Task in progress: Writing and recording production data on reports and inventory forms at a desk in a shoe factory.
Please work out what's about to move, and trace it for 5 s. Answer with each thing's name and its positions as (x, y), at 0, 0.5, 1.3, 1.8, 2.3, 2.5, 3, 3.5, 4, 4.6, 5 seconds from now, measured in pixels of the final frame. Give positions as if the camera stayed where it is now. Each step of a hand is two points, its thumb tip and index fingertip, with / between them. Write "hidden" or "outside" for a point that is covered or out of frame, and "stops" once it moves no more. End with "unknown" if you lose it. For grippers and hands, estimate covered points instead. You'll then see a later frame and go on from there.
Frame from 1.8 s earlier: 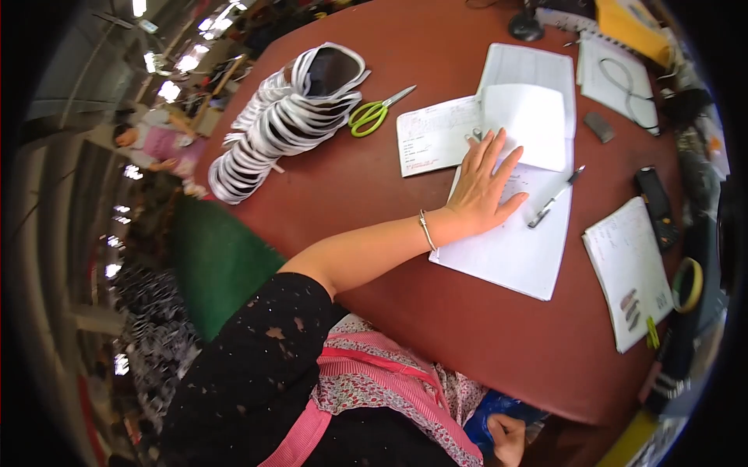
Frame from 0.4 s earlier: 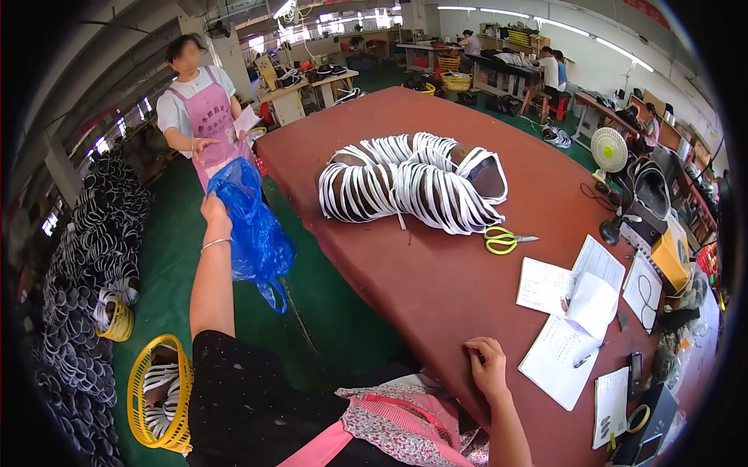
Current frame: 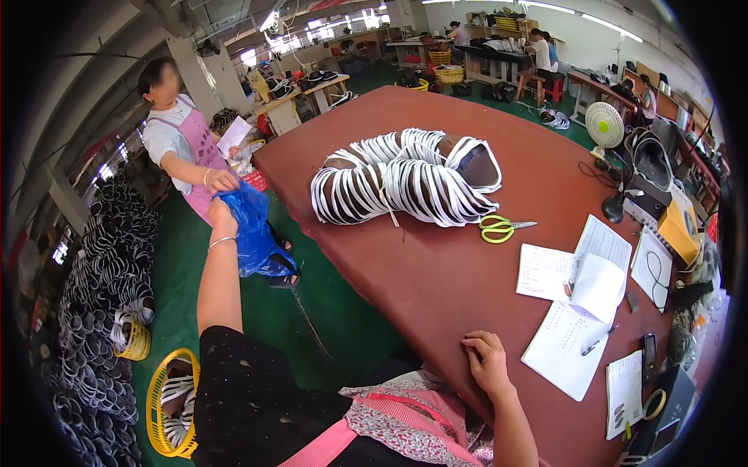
blue plastic bag: (252, 231) (241, 179) (241, 179) (241, 179) (241, 179) (241, 179) (241, 179) (241, 179) hidden hidden hidden
clear pen with black grip: (597, 342) (597, 342) (597, 342) (597, 342) (597, 342) (597, 342) (589, 353) (612, 336) (627, 295) (604, 317) (601, 346)
clipped stack of shoe production forms: (572, 280) (572, 280) (572, 280) (572, 280) (572, 280) (572, 280) (572, 280) (569, 279) (560, 275) (551, 280) (550, 282)
left hand: (215, 194)/(220, 192) (269, 197)/(264, 189) (322, 146)/(297, 120) (355, 178)/(353, 159) (409, 443)/(425, 397) (458, 363)/(463, 352) (546, 364)/(573, 347) (582, 307)/(596, 268) (577, 279)/(581, 245) (562, 307)/(589, 293) (570, 331)/(589, 305)
right hand: (471, 347)/(467, 343) (471, 348)/(468, 343) (470, 349)/(467, 344) (468, 352)/(464, 344) (508, 349)/(508, 341) (602, 332)/(603, 320) (598, 349)/(597, 342) (603, 333)/(618, 318) (626, 284)/(634, 291) (593, 308)/(603, 303) (594, 340)/(605, 327)

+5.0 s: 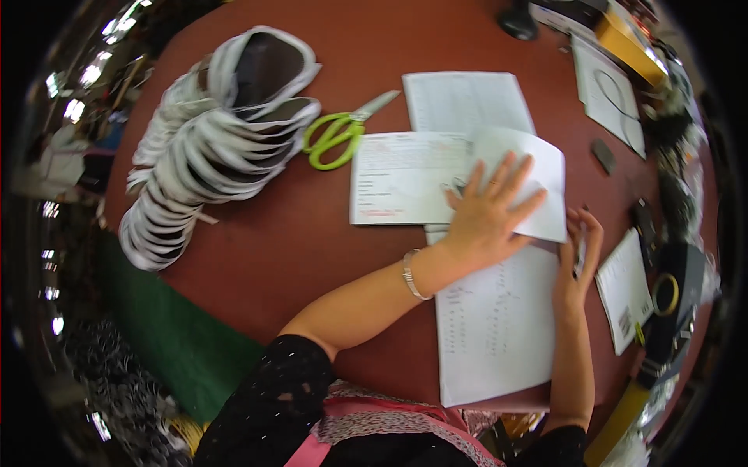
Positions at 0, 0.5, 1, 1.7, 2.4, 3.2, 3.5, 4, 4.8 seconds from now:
clear pen with black grip: (580, 245) (579, 262) (570, 262) (573, 260) (582, 260) (586, 282) (599, 273) (583, 278) (580, 284)
left hand: (525, 237)/(544, 194) (528, 234)/(536, 209) (528, 231)/(538, 210) (512, 225)/(537, 202) (518, 230)/(537, 204) (518, 234)/(539, 208) (514, 224)/(537, 207) (521, 230)/(540, 207) (513, 223)/(538, 204)
right hand: (566, 235)/(578, 213) (566, 247)/(575, 227) (557, 250)/(565, 228) (549, 252)/(561, 235) (576, 238)/(580, 229) (584, 256)/(572, 255) (578, 241)/(571, 258) (572, 242)/(559, 244) (566, 247)/(549, 243)

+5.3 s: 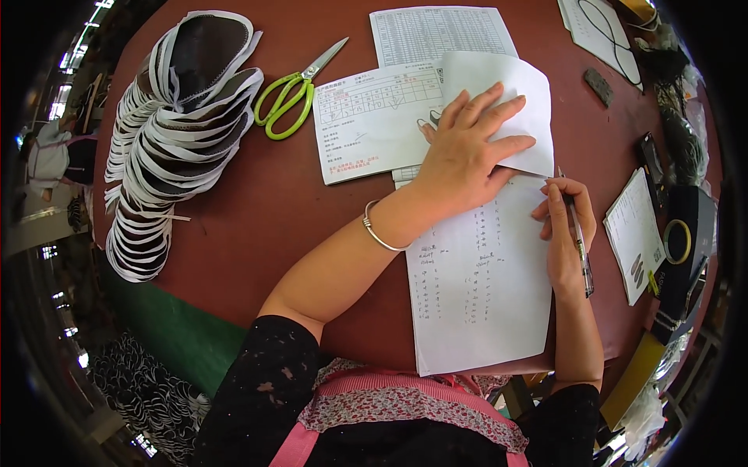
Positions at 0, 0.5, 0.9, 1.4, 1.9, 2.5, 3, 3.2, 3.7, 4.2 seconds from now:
clear pen with black grip: (577, 233) (577, 234) (578, 240) (575, 238) (555, 241) (528, 218) (525, 209) stops
clipped stack of shoe production forms: (437, 119) (437, 117) (436, 121) (433, 120) (437, 118) (442, 108) (444, 112) (444, 112) (448, 110) (448, 105)
left hand: (510, 172)/(531, 147) (511, 172)/(530, 149) (508, 166)/(530, 144) (505, 162)/(526, 146) (510, 174)/(531, 147) (420, 157)/(427, 110) (348, 169)/(355, 124) (346, 167)/(350, 126) (342, 146)/(343, 138) (345, 125)/(331, 109)
right hand: (554, 189)/(546, 184) (548, 191)/(545, 186) (545, 191)/(542, 187) (541, 189)/(538, 185) (529, 204)/(548, 179) (507, 192)/(528, 159) (505, 187)/(523, 157) (506, 186)/(523, 157) (508, 189)/(525, 158) (508, 192)/(525, 161)

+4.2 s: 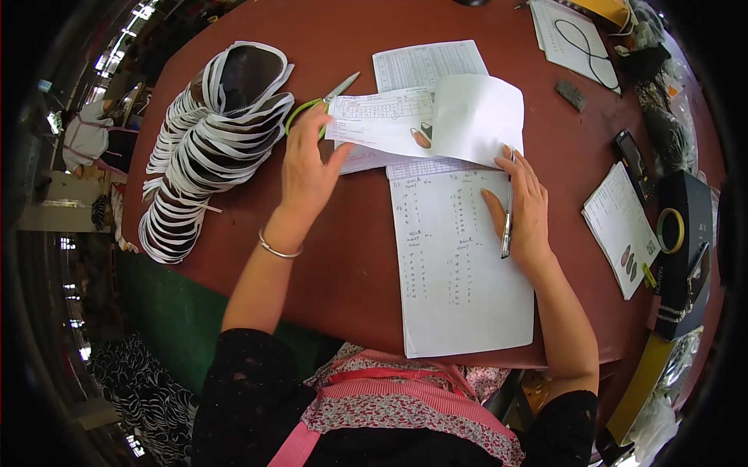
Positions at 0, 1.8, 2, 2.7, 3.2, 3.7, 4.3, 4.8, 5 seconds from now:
clear pen with black grip: (508, 208) (569, 206) (572, 202) (577, 214) (510, 229) (489, 185) (523, 95) (523, 81) (520, 79)
clipped stack of shoe production forms: (430, 119) (448, 131) (457, 129) (454, 130) (444, 115) (341, 81) (388, 122) (410, 135) (409, 135)
open white ledger notebook: (449, 173) (449, 173) (449, 173) (449, 173) (449, 173) (447, 175) (499, 98) (501, 99) (505, 102)
left hand: (352, 136)/(342, 123) (445, 183)/(444, 156) (427, 182)/(429, 154) (475, 147)/(481, 133) (485, 172)/(454, 86) (340, 112)/(305, 75) (411, 144)/(455, 113) (485, 182)/(495, 138) (484, 180)/(491, 141)
right hand: (490, 193)/(501, 164) (541, 163)/(542, 164) (548, 160)/(552, 159) (559, 162)/(567, 159) (493, 200)/(511, 167) (470, 177)/(488, 139) (497, 83)/(508, 54) (501, 70)/(507, 42) (506, 67)/(514, 46)

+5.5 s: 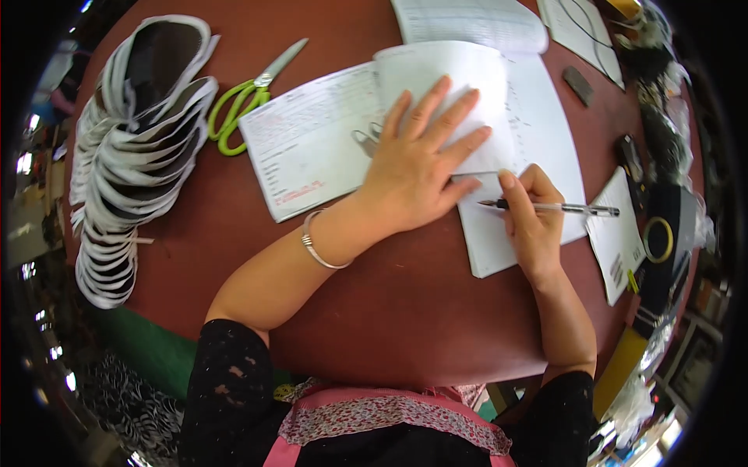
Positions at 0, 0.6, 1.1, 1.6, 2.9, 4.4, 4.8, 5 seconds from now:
clear pen with black grip: (549, 208) (551, 256) (568, 267) (618, 221) (559, 272) (594, 139) (591, 152) (590, 151)
clipped stack of shoe production forms: (379, 126) (378, 125) (379, 125) (378, 123) (373, 119) (378, 107) stops
left hand: (474, 182)/(487, 135) (478, 188)/(488, 141) (474, 182)/(490, 139) (466, 178)/(484, 138) (466, 168)/(490, 123) (491, 126)/(508, 121) (503, 150)/(515, 141) (502, 152)/(516, 142)
right hand: (499, 176)/(513, 198) (511, 244)/(527, 216) (531, 262)/(536, 211) (609, 172)/(589, 202) (537, 240)/(557, 217) (550, 121)/(567, 143) (545, 127)/(560, 149) (547, 127)/(563, 149)

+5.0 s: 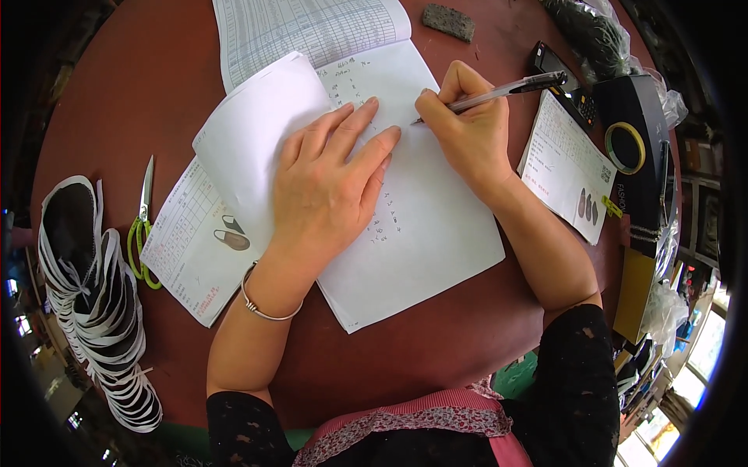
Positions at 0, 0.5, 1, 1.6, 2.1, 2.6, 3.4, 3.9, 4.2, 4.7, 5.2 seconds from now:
clear pen with black grip: (491, 96) (491, 96) (492, 98) (501, 96) stops
right hand: (424, 96)/(455, 112) (422, 98)/(455, 113) (424, 96)/(457, 114) (444, 82)/(470, 106) (453, 87)/(475, 108) (430, 95)/(460, 114) (429, 96)/(462, 112) (434, 95)/(465, 111) stops

